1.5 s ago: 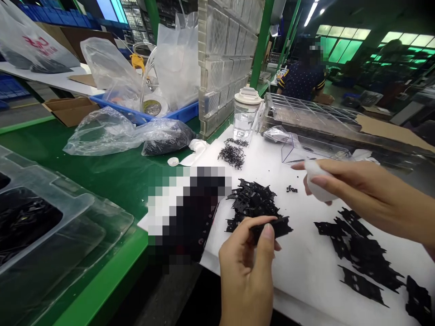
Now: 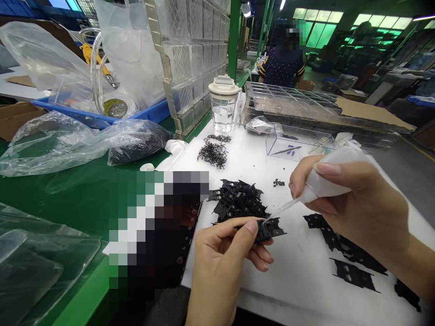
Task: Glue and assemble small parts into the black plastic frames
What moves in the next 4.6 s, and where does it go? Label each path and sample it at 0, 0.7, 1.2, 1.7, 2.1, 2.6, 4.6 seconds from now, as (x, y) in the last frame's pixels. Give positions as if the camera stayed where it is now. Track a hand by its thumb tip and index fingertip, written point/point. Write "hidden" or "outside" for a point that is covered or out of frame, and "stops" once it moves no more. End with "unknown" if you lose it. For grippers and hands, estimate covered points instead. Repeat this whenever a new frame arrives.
white glue squeeze bottle: (328, 177) (326, 179) (328, 179) (330, 180) (328, 184) (340, 166) (268, 180)
right hand: (303, 166)/(304, 201) (301, 171)/(299, 203) (301, 174)/(303, 206) (303, 171)/(303, 206) (300, 177)/(309, 216) (319, 155)/(310, 185) (361, 112)/(360, 111)

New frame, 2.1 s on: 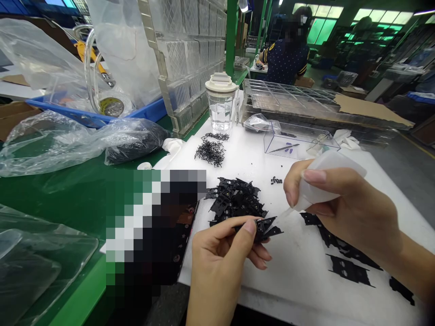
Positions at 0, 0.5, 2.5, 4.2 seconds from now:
black plastic frame: (264, 229) (262, 224) hidden (248, 226)
white glue squeeze bottle: (322, 181) (334, 163) (265, 178) (265, 178)
thin metal pick tool: hidden hidden (369, 102) (321, 138)
right hand: (294, 174)/(302, 213) (313, 152)/(304, 182) (358, 108)/(357, 108) (337, 118)/(340, 113)

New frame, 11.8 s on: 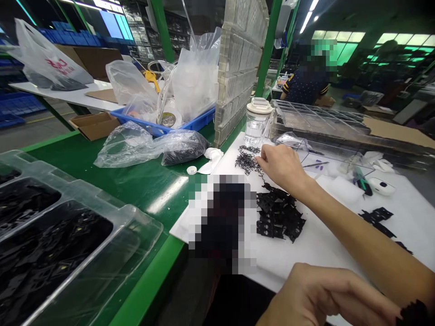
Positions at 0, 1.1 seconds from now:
left hand: outside/(396, 317) outside
right hand: (259, 156)/(264, 159) (223, 186)/(232, 201)

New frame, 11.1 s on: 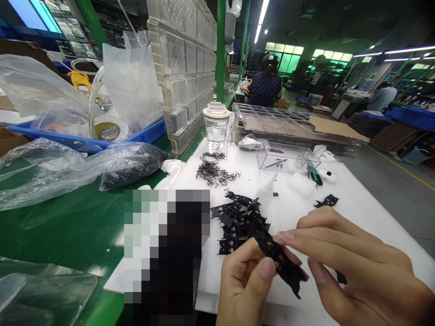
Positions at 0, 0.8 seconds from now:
right hand: (313, 249)/(285, 241) (311, 259)/(284, 252)

